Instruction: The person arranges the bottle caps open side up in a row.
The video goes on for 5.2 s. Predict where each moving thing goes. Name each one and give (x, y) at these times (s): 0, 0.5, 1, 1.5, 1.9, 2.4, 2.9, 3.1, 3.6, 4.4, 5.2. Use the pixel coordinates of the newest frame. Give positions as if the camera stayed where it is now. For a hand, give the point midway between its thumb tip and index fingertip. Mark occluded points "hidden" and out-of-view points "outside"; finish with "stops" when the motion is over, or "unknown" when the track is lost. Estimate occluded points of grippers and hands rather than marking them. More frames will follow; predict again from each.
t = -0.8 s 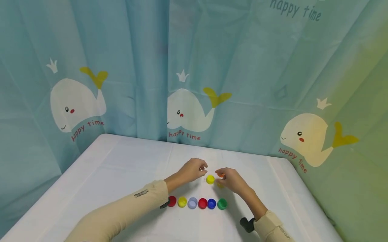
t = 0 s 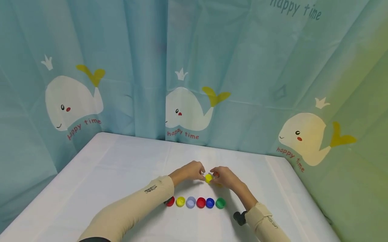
yellow bottle cap: (209, 178) (209, 178) (209, 176) (210, 174) (206, 174) (205, 175) (207, 172) (209, 175) (213, 180) (218, 184) (228, 190)
left hand: (205, 178) (205, 178) (205, 178) (205, 174) (205, 176) (205, 175) (208, 172) (210, 174) (212, 181) (218, 185) (224, 192)
right hand: (211, 178) (209, 180) (210, 179) (209, 178) (206, 177) (205, 177) (209, 174) (211, 176) (214, 181) (218, 186) (228, 192)

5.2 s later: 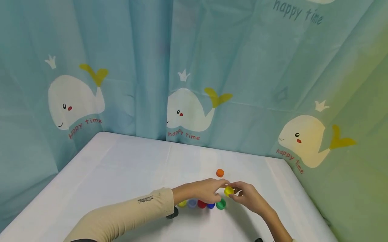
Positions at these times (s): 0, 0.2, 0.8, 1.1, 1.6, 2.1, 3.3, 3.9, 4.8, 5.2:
yellow bottle cap: (229, 191) (230, 194) (231, 201) (232, 203) stops
small gold bottle cap: hidden (220, 183) (220, 183) (220, 183) (220, 183) (220, 183) (220, 182) (219, 180) (221, 176) (224, 177)
left hand: (225, 193) (224, 197) (225, 204) (225, 206) (225, 207) (216, 188) (214, 185) (216, 182) (220, 178) (224, 177)
right hand: (229, 192) (229, 196) (232, 203) (233, 205) (233, 207) (229, 196) (220, 185) (219, 184) (220, 180) (224, 181)

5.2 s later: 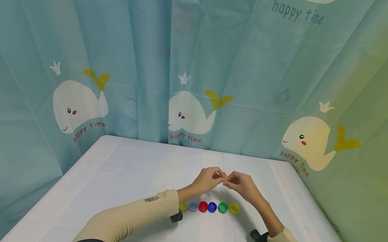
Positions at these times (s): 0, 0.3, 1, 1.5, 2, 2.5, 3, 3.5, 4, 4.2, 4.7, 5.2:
small gold bottle cap: (226, 179) (227, 180) (233, 188) (241, 198) (244, 204) (244, 206) (243, 209) stops
left hand: (225, 180) (227, 183) (232, 192) (237, 203) (239, 212) (238, 213) (238, 215) (233, 206) (221, 182) (216, 181) stops
right hand: (225, 184) (227, 186) (235, 195) (243, 206) (246, 212) (244, 213) (244, 215) (244, 208) (236, 189) (232, 185) (226, 180) (223, 179)

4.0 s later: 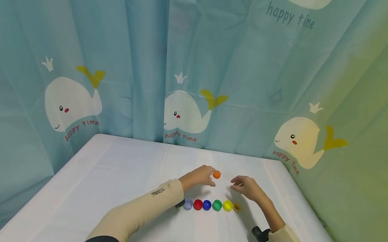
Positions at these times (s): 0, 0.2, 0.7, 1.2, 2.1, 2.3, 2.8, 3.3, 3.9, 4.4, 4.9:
orange bottle cap: (216, 174) (216, 174) (216, 174) (216, 174) (216, 174) (214, 173) (210, 175) (203, 184) (200, 192) (202, 196) (209, 196)
left hand: (216, 181) (211, 179) (210, 183) (210, 180) (211, 177) (212, 173) (209, 175) (204, 186) (201, 192) (201, 200) (209, 200)
right hand: (231, 187) (227, 183) (221, 179) (218, 177) (216, 178) (214, 176) (209, 177) (204, 188) (200, 199) (203, 205) (211, 203)

